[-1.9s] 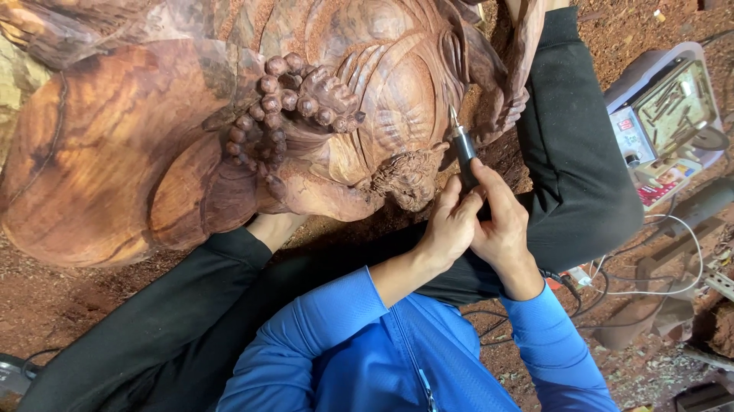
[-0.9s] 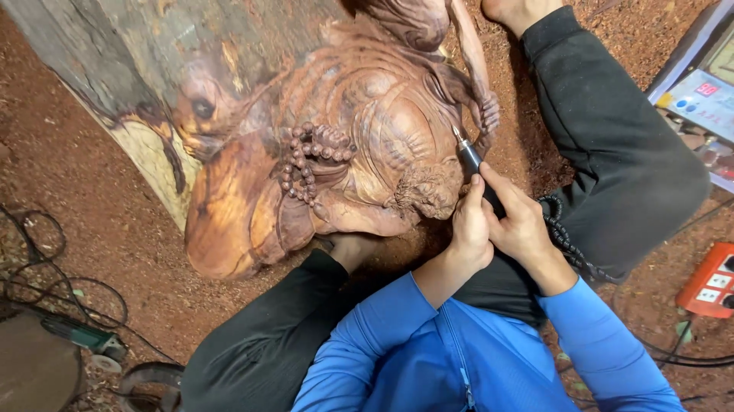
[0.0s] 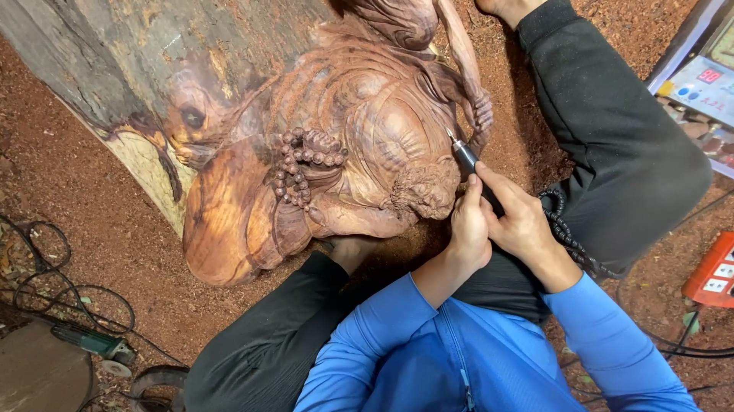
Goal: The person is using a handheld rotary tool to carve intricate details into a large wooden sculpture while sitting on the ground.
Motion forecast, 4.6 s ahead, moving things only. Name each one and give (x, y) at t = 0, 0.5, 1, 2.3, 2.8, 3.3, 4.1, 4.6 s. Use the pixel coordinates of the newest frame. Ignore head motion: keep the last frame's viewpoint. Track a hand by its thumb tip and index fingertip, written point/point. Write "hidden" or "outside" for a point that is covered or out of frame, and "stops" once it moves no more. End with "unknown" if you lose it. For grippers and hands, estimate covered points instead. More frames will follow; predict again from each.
black handheld rotary carving tool: (469, 164) (468, 161) (468, 164) (469, 196) (465, 195) (463, 194) (478, 198) (479, 199)
left hand: (475, 173)/(492, 183) (474, 175)/(488, 178) (471, 180)/(488, 185) (468, 191)/(488, 193) (462, 200)/(483, 190) (460, 195)/(481, 186) (469, 194)/(487, 184) (476, 197)/(491, 186)
right hand: (481, 198)/(475, 168) (479, 194)/(474, 164) (479, 197)/(474, 168) (491, 237)/(477, 204) (497, 236)/(477, 197) (489, 234)/(470, 201) (492, 240)/(479, 197) (492, 243)/(481, 196)

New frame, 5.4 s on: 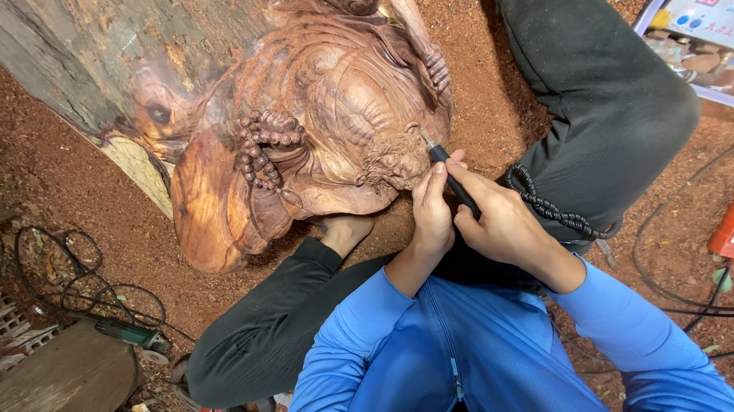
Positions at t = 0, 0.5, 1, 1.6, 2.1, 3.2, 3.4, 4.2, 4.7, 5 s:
black handheld rotary carving tool: (447, 168) (446, 177) (436, 172) (420, 174) (426, 171) (484, 140) (483, 137) (485, 155) (408, 233) (360, 274)
left hand: (444, 163)/(464, 153) (441, 169)/(459, 167) (427, 161)/(450, 175) (406, 166)/(426, 182) (415, 162)/(435, 173) (469, 133)/(483, 125) (465, 135)/(476, 123) (472, 156)/(488, 147) (386, 227)/(405, 209) (342, 265)/(359, 264)
right hand: (462, 213)/(448, 165) (453, 219)/(448, 157) (439, 210)/(435, 149) (421, 210)/(419, 151) (428, 203)/(426, 149) (500, 167)/(465, 129) (509, 159)/(469, 126) (510, 188)/(479, 139) (436, 264)/(418, 225) (380, 290)/(356, 248)

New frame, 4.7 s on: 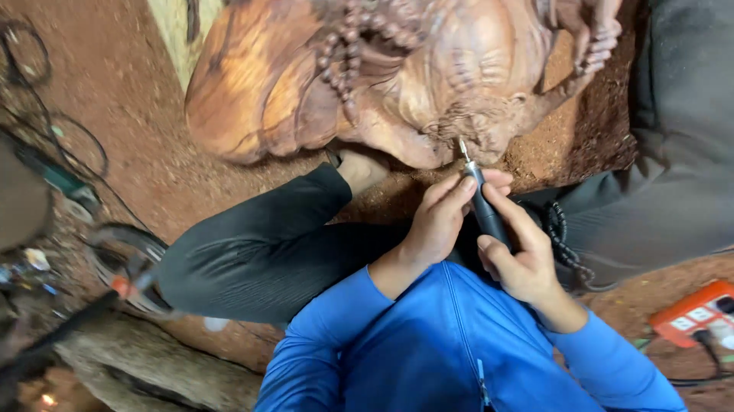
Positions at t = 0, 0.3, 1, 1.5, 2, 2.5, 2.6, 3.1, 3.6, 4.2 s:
black handheld rotary carving tool: (482, 197) (420, 212) (392, 191) (374, 179) (339, 150) (303, 124) (304, 123) (311, 124) (313, 137) (316, 134)
left hand: (475, 176)/(498, 170) (418, 191)/(435, 198) (381, 187)/(393, 179) (353, 176)/(366, 193) (333, 141)/(347, 140) (280, 114)/(292, 129) (284, 115)/(296, 124) (296, 120)/(314, 116) (302, 132)/(314, 128) (309, 131)/(324, 125)
right hand: (484, 241)/(490, 195) (423, 240)/(425, 187) (402, 215)/(401, 160) (395, 199)/(394, 147) (341, 177)/(332, 126) (322, 149)/(323, 96) (324, 151)/(320, 97) (324, 150)/(316, 100) (328, 163)/(312, 117) (327, 158)/(307, 113)

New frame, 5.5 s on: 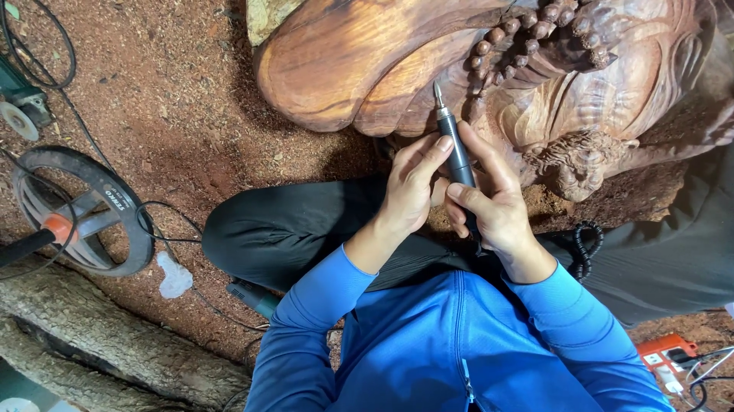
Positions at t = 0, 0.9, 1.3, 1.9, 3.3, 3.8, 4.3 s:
black handheld rotary carving tool: (455, 150) (463, 135) (458, 138) (460, 141) (450, 152) (447, 165) (453, 181)
left hand: (461, 138)/(470, 145) (458, 131)/(466, 132) (455, 130)/(462, 133) (456, 134)/(464, 138) (446, 139)/(457, 150) (451, 146)/(455, 151) (462, 158)/(468, 168)
right hand: (451, 186)/(468, 118) (453, 171)/(489, 111) (447, 174)/(480, 114) (448, 175)/(484, 117) (434, 184)/(470, 128) (431, 195)/(467, 143) (435, 205)/(472, 154)

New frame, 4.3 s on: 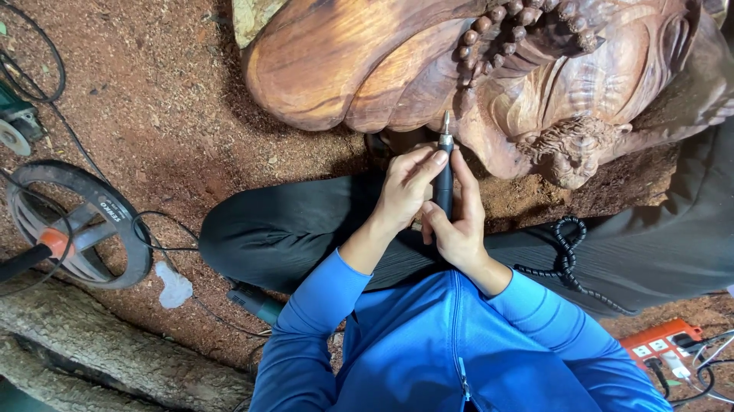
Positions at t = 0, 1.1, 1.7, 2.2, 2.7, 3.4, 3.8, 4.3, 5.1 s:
black handheld rotary carving tool: (443, 177) (456, 180) (464, 180) (461, 182) (457, 184) (445, 157) (448, 159) stops
left hand: (450, 154)/(457, 164) (454, 159)/(466, 167) (461, 166)/(473, 165) (461, 165)/(475, 172) (454, 180)/(461, 171) (444, 158)/(440, 141) (449, 160)/(442, 144) stops
right hand: (427, 202)/(461, 149) (447, 207)/(458, 160) (456, 212)/(468, 166) (455, 209)/(462, 169) (452, 205)/(465, 173) (424, 164)/(436, 174) (428, 165)/(439, 176) stops

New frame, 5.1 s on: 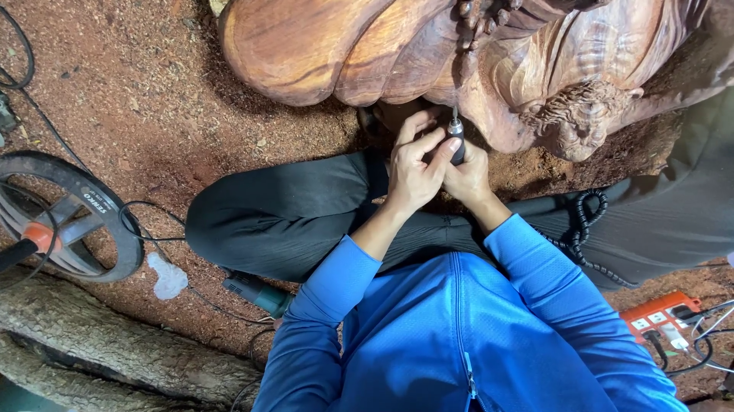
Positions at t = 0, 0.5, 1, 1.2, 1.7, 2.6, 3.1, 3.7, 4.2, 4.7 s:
black handheld rotary carving tool: (456, 142) (456, 145) (452, 149) (451, 147) (453, 151) (457, 158) (456, 157) (483, 171) (508, 199) (517, 195)
left hand: (456, 144)/(448, 127) (458, 146)/(451, 128) (455, 146)/(451, 130) (455, 145)/(451, 132) (458, 149)/(452, 134) (461, 156)/(456, 144) (461, 156)/(457, 143) (487, 171)/(484, 160) (504, 188)/(512, 186) (511, 184)/(517, 179)
right hand: (434, 149)/(446, 164) (432, 153)/(442, 164) (424, 158)/(435, 167) (424, 158)/(435, 168) (430, 159)/(433, 178) (434, 163)/(437, 180) (433, 164)/(442, 170) (455, 176)/(464, 180) (504, 216)/(507, 184) (514, 214)/(522, 182)

